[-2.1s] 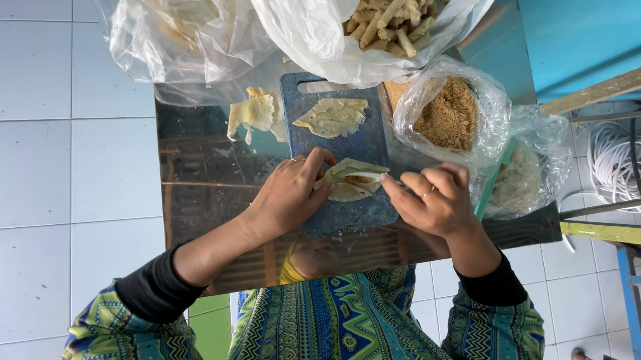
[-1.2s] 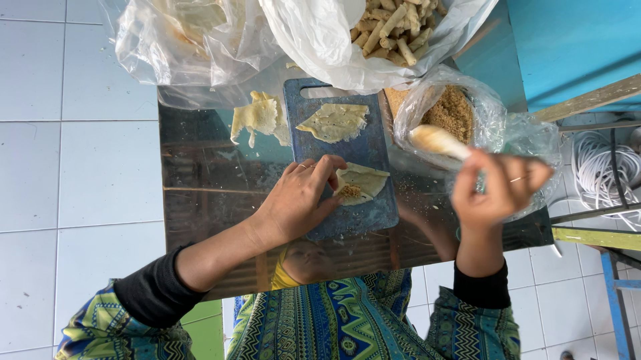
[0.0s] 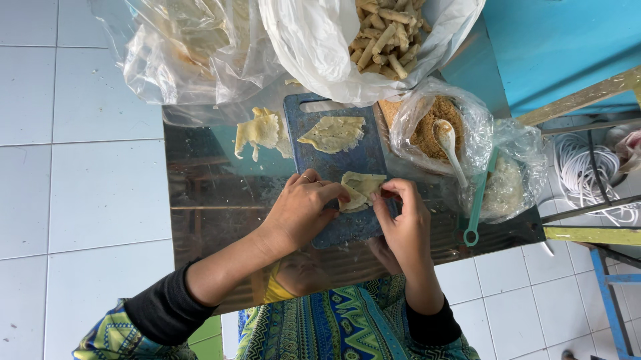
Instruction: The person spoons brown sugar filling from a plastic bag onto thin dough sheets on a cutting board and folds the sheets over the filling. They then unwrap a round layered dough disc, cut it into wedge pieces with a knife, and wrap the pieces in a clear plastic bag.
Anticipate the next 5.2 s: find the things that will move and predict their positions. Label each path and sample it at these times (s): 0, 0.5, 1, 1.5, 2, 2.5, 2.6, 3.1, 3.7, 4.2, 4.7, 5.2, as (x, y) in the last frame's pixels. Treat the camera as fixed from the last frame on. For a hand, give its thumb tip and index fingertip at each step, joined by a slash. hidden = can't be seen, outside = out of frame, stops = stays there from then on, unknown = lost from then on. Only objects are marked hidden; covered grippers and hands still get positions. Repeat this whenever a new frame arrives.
thin dough sheet: (360, 190) (353, 190) (352, 189) (351, 186) (352, 188) (352, 185) (351, 184) (349, 179) (349, 172) (351, 167) hidden hidden
left hand: (332, 213)/(344, 198) (336, 213)/(344, 203) (340, 206)/(341, 199) (346, 199)/(340, 193) (342, 205)/(338, 197) (344, 190)/(331, 184) (344, 189)/(336, 182) (348, 187)/(333, 184) (347, 175)/(335, 172) (321, 148)/(321, 135) (314, 136)/(297, 127) (325, 133)/(309, 124)
right hand: (375, 195)/(387, 187) (367, 202)/(369, 195) (358, 210)/(358, 198) (354, 198)/(359, 193) (362, 198)/(361, 190) (360, 191)/(368, 181) (360, 191)/(364, 183) (357, 188)/(360, 178) (359, 175)/(361, 171) (364, 179)/(359, 162) (410, 37)/(412, 28) (365, 180)/(348, 175)

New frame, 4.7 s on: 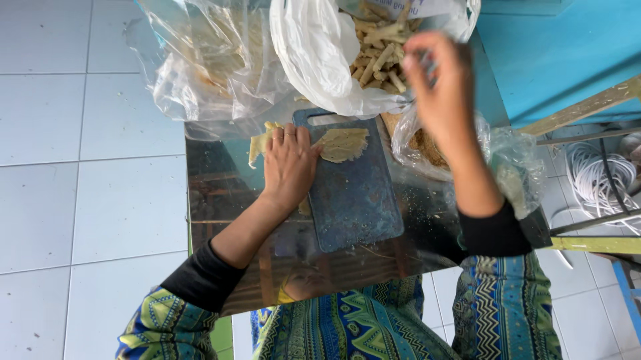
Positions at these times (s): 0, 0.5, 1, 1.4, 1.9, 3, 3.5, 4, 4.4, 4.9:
white plastic spoon: (449, 157) (449, 157) (449, 157) (449, 157) (442, 147) (358, 189) (353, 197) (409, 170) (449, 153) (446, 160)
thin dough sheet: (342, 144) (344, 145) (345, 144) (379, 156) (345, 194) stops
left hand: (321, 148)/(305, 140) (330, 145)/(316, 137) (328, 148)/(322, 133) (376, 158)/(369, 142) (326, 196)/(317, 175) (334, 209)/(326, 176) (334, 211)/(326, 176) (327, 206)/(332, 174) (320, 192)/(328, 173) (328, 212)/(336, 183)
right hand: (405, 56)/(406, 48) (369, 188)/(352, 183) (372, 166)/(356, 161) (454, 167)/(474, 153) (455, 160)/(455, 151) (382, 190)/(379, 185) (383, 203)/(374, 195) (434, 183)/(435, 177) (451, 170)/(463, 159) (359, 202)/(370, 188)

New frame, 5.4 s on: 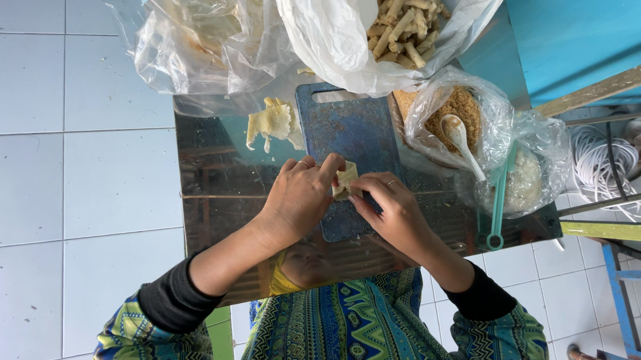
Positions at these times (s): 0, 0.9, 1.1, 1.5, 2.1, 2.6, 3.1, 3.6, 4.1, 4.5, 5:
thin dough sheet: (345, 180) (348, 177) (345, 172) (342, 173) (343, 171) (343, 169) (343, 166) (344, 165) (338, 159) (351, 158) (347, 160)
left hand: (328, 192)/(339, 166) (332, 191)/(334, 185) (335, 179)/(334, 175) (340, 183)/(329, 173) (340, 184)/(336, 176) (335, 175)/(333, 172) (341, 170)/(330, 171) (336, 166)/(332, 163) (329, 150)/(322, 133) (343, 169)/(350, 137) (342, 174)/(333, 143)
right hand: (354, 198)/(357, 183) (352, 213)/(355, 184) (353, 187)/(351, 176) (352, 181)/(355, 170) (351, 181)/(350, 173) (350, 181)/(351, 171) (355, 167)/(354, 156) (352, 160)/(352, 153) (361, 168)/(346, 149) (365, 162)/(358, 143) (362, 162)/(356, 148)

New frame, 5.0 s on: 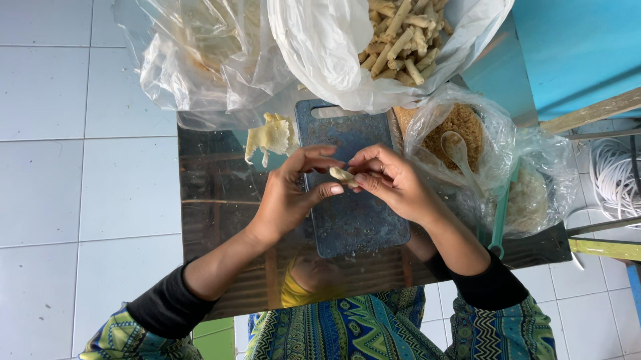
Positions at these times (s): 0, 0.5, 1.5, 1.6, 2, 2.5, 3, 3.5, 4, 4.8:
thin dough sheet: (344, 177) (335, 177) (329, 185) (330, 185) (332, 187) (351, 205) (363, 218) (360, 216) stops
left hand: (336, 192)/(329, 160) (333, 184)/(330, 169) (326, 192)/(325, 175) (327, 192)/(325, 174) (329, 194)/(327, 176) (347, 213)/(348, 195) (360, 226)/(364, 207) (354, 221)/(359, 204) stops
right hand: (359, 179)/(353, 165) (378, 175)/(378, 161) (502, 227)/(493, 205) (500, 226)/(494, 204) (500, 220)/(493, 199) (488, 235)/(480, 218) (392, 233)/(377, 215) (383, 229)/(362, 214) (382, 229)/(371, 213) (383, 227)/(364, 214)

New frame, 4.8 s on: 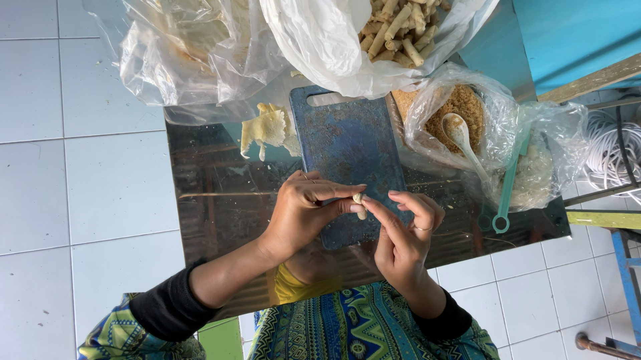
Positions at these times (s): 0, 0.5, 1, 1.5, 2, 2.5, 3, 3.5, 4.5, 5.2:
thin dough sheet: (360, 205) (359, 203) (356, 197) (358, 201) (356, 201) (355, 197) (363, 201) (457, 10) hidden hidden
large clear plastic bag: (188, 55) (188, 55) (188, 55) (188, 55) (188, 55) (188, 55) (188, 55) (188, 55) (152, 15) (216, 167)
left hand: (355, 208)/(361, 189) (354, 205)/(356, 190) (348, 199)/(351, 186) (350, 205)/(357, 193) (349, 202)/(353, 191) (348, 200)/(349, 187) (355, 208)/(356, 189) (258, 127)/(258, 112) outside (18, 121)/outside
right hand: (386, 214)/(366, 202) (380, 213)/(371, 201) (381, 222)/(365, 214) (377, 231)/(369, 210) (381, 217)/(369, 208) (383, 218)/(364, 210) (375, 215)/(402, 200) (479, 27)/(488, 16) (284, 99)/(267, 90) (315, 104)/(329, 50)

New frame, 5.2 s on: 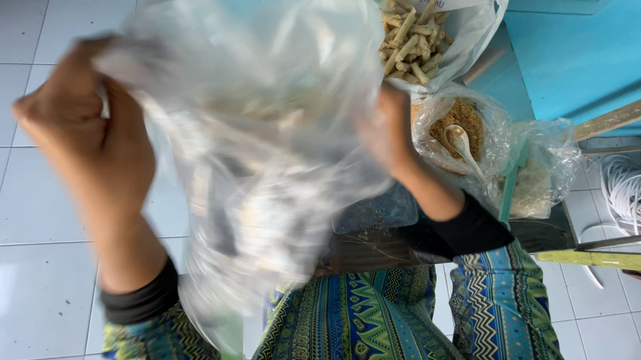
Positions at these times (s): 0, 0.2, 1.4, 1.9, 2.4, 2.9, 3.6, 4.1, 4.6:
large clear plastic bag: (255, 145) (347, 178) (366, 157) (364, 152) (395, 149) (414, 149) (382, 144) hidden hidden
round layered dough disc: hidden hidden (326, 113) (326, 113) (326, 113) (323, 116) (329, 119) (465, 139) (370, 168)
left hand: (148, 75)/(146, 45) (245, 141)/(237, 141) (252, 142)/(254, 119) (219, 100)/(222, 108) (291, 64)/(278, 88) (299, 119)/(297, 93) (217, 65)/(215, 40) unknown
right hand: (337, 114)/(352, 71) (344, 94)/(355, 54) (452, 274)/(449, 267) (533, 258)/(531, 260) (378, 160)/(375, 140) (380, 152)/(380, 125) (348, 127)/(357, 86) (482, 147)/(519, 115) (387, 158)/(394, 136)

